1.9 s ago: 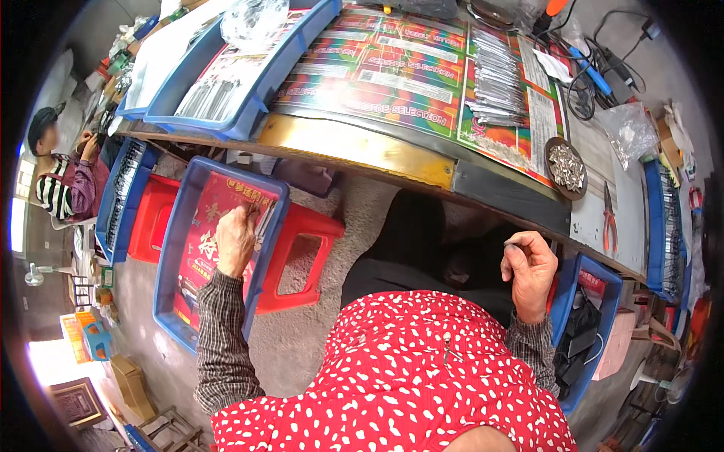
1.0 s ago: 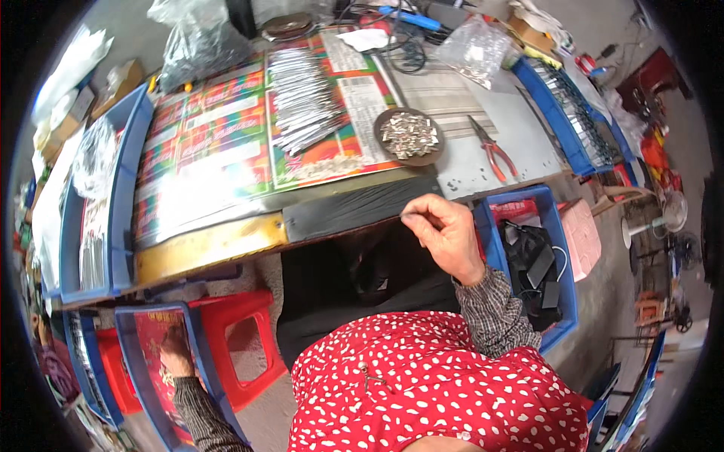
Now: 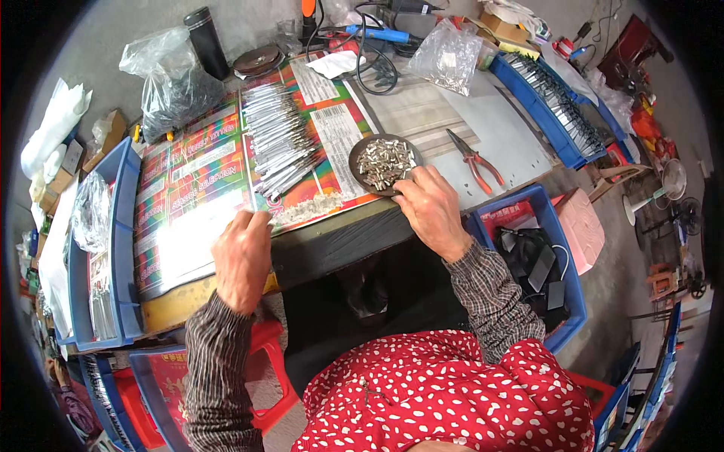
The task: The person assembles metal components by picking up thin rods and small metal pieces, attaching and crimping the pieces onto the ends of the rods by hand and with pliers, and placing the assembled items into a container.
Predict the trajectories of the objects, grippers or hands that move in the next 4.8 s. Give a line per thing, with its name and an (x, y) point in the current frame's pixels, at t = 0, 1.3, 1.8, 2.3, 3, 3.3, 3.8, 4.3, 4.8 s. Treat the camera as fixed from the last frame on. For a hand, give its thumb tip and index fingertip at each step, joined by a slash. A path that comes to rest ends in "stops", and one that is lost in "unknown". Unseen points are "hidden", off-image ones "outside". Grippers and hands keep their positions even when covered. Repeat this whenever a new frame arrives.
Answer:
thin metal rod: hidden (308, 227) (360, 294) (363, 301) (366, 304) (365, 305) (365, 308) (362, 303) (357, 301)
small metal end piece: hidden (397, 231) (381, 264) (372, 283) (369, 295) hidden hidden hidden hidden
left hand: (265, 224)/(264, 223) (302, 242)/(301, 228) (352, 306)/(354, 300) (359, 313)/(357, 306) (363, 314)/(358, 308) (361, 314)/(355, 309) (366, 314)/(361, 308) (364, 312)/(360, 306) (363, 308)/(357, 305)
right hand: (400, 199)/(401, 187) (398, 237)/(396, 229) (383, 264)/(377, 255) (368, 287)/(364, 280) (366, 290)/(372, 290) (363, 289)/(372, 289) (368, 292)/(376, 292) (364, 292)/(373, 292) (359, 294)/(367, 290)

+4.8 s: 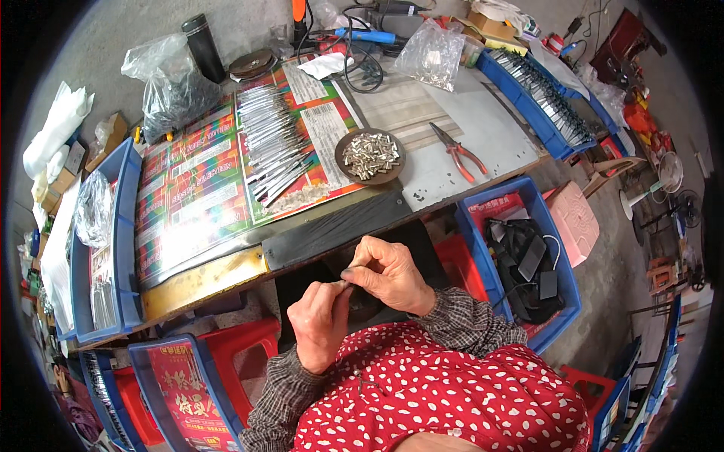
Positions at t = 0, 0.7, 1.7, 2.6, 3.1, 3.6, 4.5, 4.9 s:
thin metal rod: (343, 285) (343, 287) (347, 290) (345, 289) (283, 246) hidden hidden (330, 277)
thin metal rod: hidden hidden hidden hidden hidden (277, 194) (286, 206) (345, 264)
small metal end piece: hidden hidden (353, 275) (312, 249) (289, 234) hidden hidden hidden
small metal end piece: hidden hidden hidden hidden hidden hidden (379, 204) (369, 232)
left hand: (350, 293)/(343, 290) (346, 293)/(340, 291) (344, 299)/(341, 296) (346, 295)/(341, 292) (283, 260)/(281, 257) (273, 204)/(271, 192) (285, 211)/(282, 206) (341, 275)/(340, 267)
right hand: (343, 276)/(351, 273) (339, 275)/(350, 275) (356, 269)/(357, 267) (346, 276)/(351, 275) (384, 189)/(387, 169) (379, 188)/(384, 173) (381, 210)/(380, 198) (371, 234)/(365, 223)

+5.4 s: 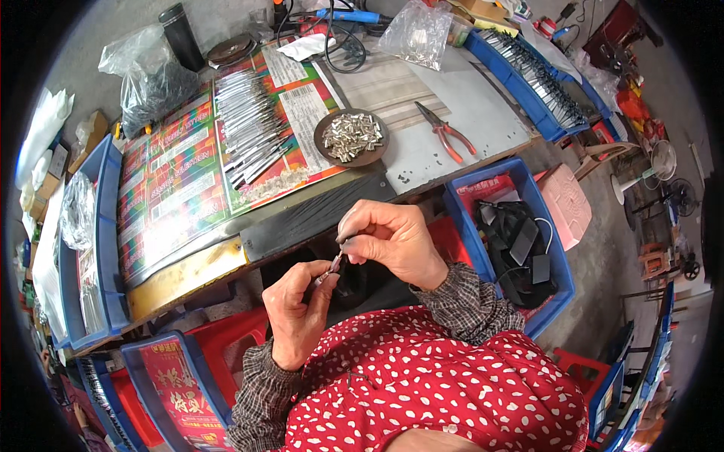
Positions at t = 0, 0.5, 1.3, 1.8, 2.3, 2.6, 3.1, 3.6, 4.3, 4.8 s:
small metal end piece: (343, 244) (338, 263) hidden hidden hidden hidden hidden hidden (337, 257) (338, 254)
right hand: (344, 245)/(339, 236) (336, 258)/(339, 254) (332, 256)/(337, 254) (328, 257)/(342, 257) (329, 255)/(339, 256) (329, 260)/(339, 260) (329, 258)/(341, 260) (327, 256)/(333, 253) (339, 251)/(338, 249) (344, 242)/(343, 241)

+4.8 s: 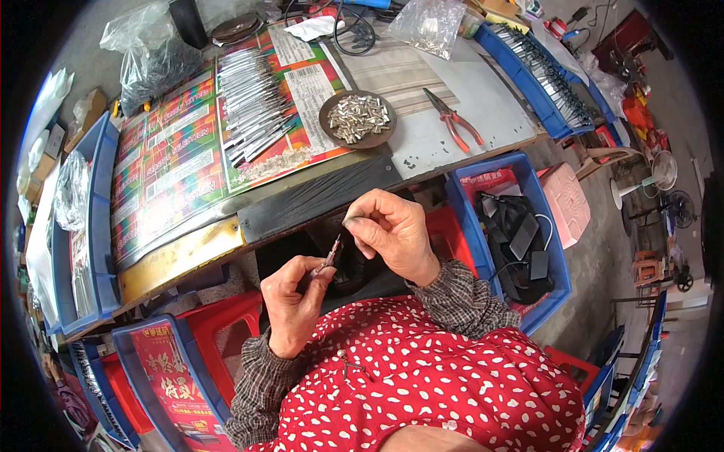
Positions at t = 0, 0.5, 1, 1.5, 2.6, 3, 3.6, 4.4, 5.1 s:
thin metal rod: (330, 257) (328, 265) (290, 249) (238, 202) hidden hidden (248, 212) (302, 269) (310, 275)
thin metal rod: hidden hidden hidden hidden (267, 138) (265, 141) (267, 188) (326, 250) (325, 257)
small metal end piece: (338, 238) (314, 237) (287, 234) (244, 183) hidden hidden hidden hidden hidden
small metal end piece: hidden hidden hidden hidden hidden (368, 175) (353, 191) (338, 231) (338, 244)
left hand: (327, 270)/(323, 265) (329, 272)/(323, 270) (303, 253)/(304, 246) (245, 201)/(256, 195) (264, 160)/(257, 149) (265, 162)/(253, 156) (268, 192)/(266, 189) (326, 262)/(323, 251) unknown
right hand: (347, 225)/(346, 224) (329, 253)/(336, 252) (360, 184)/(364, 181) (380, 150)/(386, 124) (377, 159)/(382, 149) (367, 182)/(373, 172) (357, 198)/(359, 187) (348, 233)/(343, 225) (349, 242)/(343, 233)

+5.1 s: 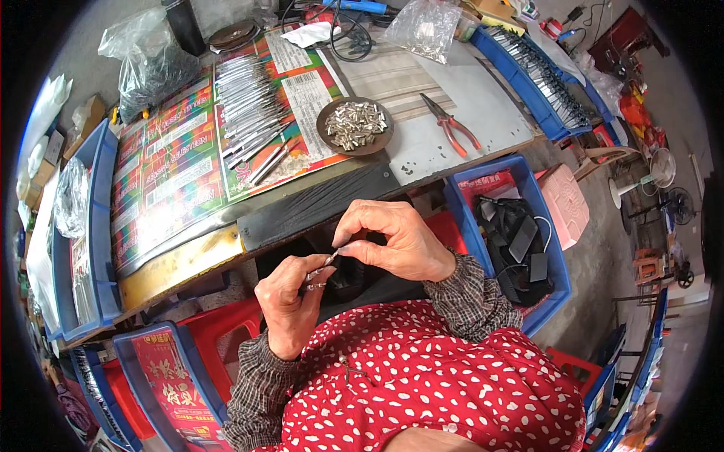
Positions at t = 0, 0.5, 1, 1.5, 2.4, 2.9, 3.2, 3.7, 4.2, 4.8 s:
right hand: (348, 249)/(341, 240) (343, 264)/(337, 256) (332, 257)/(331, 251) (330, 254)/(338, 256) (324, 252)/(328, 251) (321, 249)/(328, 248) (323, 263)/(332, 261) (326, 254)/(325, 247) (336, 249)/(334, 244) (339, 251)/(338, 247)

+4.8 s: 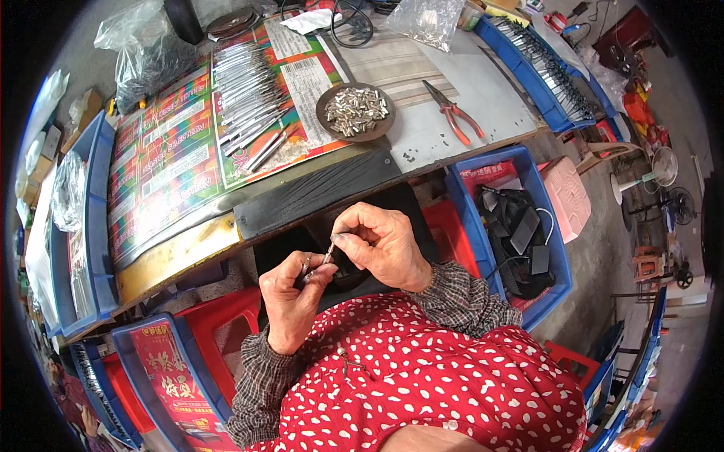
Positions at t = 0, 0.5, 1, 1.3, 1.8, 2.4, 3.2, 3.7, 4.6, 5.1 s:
thin metal rod: (327, 257) (326, 262) (224, 295) (170, 345) hidden hidden hidden hidden hidden hidden
thin metal rod: (267, 154) (267, 154) (267, 154) (267, 154) (267, 154) (267, 154) (267, 154) (272, 148) (305, 201) (326, 246)
small metal end piece: hidden hidden hidden hidden hidden hidden hidden hidden (355, 187) (346, 219)
left hand: (329, 267)/(322, 265) (340, 268)/(332, 266) (227, 303)/(223, 298) (172, 344)/(171, 346) (181, 335)/(178, 337) (173, 345)/(168, 340) (226, 239)/(225, 230) (262, 165)/(264, 148) (296, 218)/(295, 211) (317, 258)/(316, 248)
right hand: (337, 240)/(335, 236) (334, 252)/(339, 252) (332, 245)/(330, 237) (326, 248)/(325, 245) (326, 245)/(326, 244) (374, 166)/(378, 159) (379, 146)/(379, 127) (379, 145)/(379, 133) (358, 193)/(357, 179) (352, 227)/(343, 213)

